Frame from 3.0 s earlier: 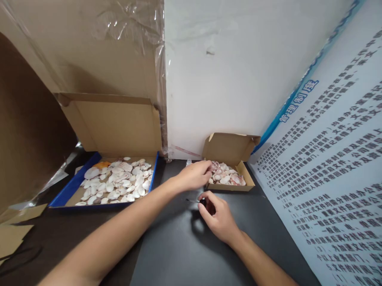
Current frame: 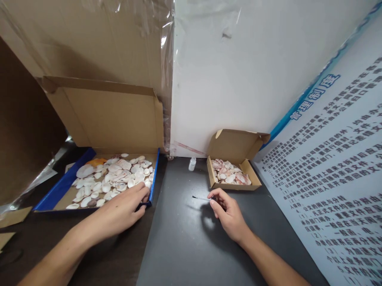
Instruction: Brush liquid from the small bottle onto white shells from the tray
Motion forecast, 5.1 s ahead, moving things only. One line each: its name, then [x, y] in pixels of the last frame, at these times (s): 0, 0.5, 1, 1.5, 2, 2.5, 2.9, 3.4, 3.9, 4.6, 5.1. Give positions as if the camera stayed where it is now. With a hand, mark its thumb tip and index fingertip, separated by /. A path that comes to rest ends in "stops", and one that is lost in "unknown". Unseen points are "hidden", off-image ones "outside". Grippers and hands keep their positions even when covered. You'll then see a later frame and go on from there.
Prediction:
small brush with black cap handle: [207, 199] [207, 199] [206, 199] [205, 201] [205, 202] [207, 196] [205, 192] [204, 192] [199, 195] stops
small white shell: hidden hidden hidden [137, 188] [137, 184] [133, 183] [188, 201] [188, 190] [187, 192] stops
right hand: [210, 200]/[209, 201] [210, 200]/[209, 201] [210, 201]/[208, 202] [209, 203]/[207, 204] [209, 203]/[207, 204] [210, 200]/[208, 198] [211, 193]/[206, 193] [204, 196]/[199, 195] [200, 198]/[199, 200] [200, 198]/[199, 201] [202, 197]/[203, 201]

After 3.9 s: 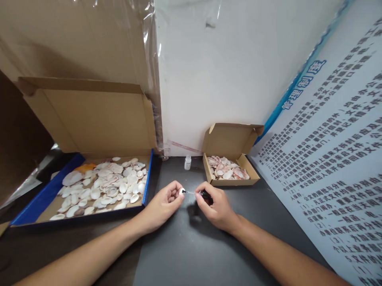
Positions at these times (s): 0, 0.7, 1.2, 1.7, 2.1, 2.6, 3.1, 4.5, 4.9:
small brush with black cap handle: [196, 194] [198, 195] [198, 193] [198, 198] [196, 199] [200, 196] [198, 201] [191, 203] [191, 203]
right hand: [196, 197]/[196, 199] [196, 196]/[196, 200] [198, 195]/[200, 200] [197, 204]/[197, 200] [197, 205]/[197, 203] [199, 202]/[200, 204] [197, 205]/[198, 207] [195, 212]/[188, 213] [193, 214]/[187, 216]

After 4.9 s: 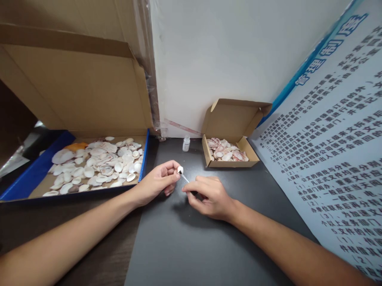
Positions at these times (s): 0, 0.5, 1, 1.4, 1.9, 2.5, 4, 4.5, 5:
small brush with black cap handle: [188, 182] [189, 178] [186, 178] [189, 176] [187, 177] [190, 176] [197, 175] stops
right hand: [190, 192]/[184, 194] [191, 188]/[185, 189] [187, 189]/[183, 189] [188, 189]/[186, 190] [191, 187]/[188, 192] [195, 169]/[198, 178] [204, 170]/[201, 182] stops

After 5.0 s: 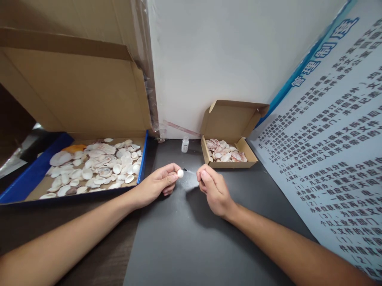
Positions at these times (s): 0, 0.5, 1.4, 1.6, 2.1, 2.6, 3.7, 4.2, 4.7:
small brush with black cap handle: [196, 173] [196, 173] [196, 175] [193, 176] [192, 180] [189, 184] [192, 181] [193, 180] [190, 182]
right hand: [201, 172]/[199, 185] [200, 174]/[198, 184] [201, 176]/[200, 188] [197, 177]/[197, 188] [192, 184]/[193, 189] [189, 188]/[191, 193] [191, 187]/[191, 192] [193, 185]/[193, 190] [191, 189]/[192, 193]

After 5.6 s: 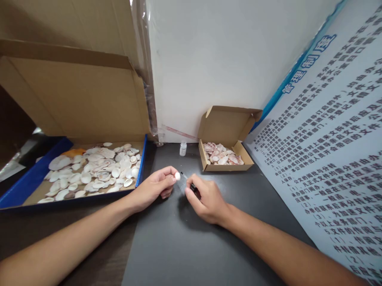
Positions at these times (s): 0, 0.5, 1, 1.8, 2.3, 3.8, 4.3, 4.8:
small brush with black cap handle: [189, 181] [188, 186] [188, 189] [191, 182] [191, 182] [191, 183] hidden hidden

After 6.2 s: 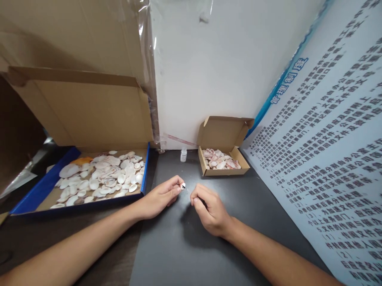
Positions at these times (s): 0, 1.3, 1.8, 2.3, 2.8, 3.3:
right hand: [195, 195]/[195, 205] [191, 205]/[191, 212] [189, 210]/[188, 210] [190, 203]/[189, 206] [188, 205]/[188, 211] [190, 210]/[188, 209]

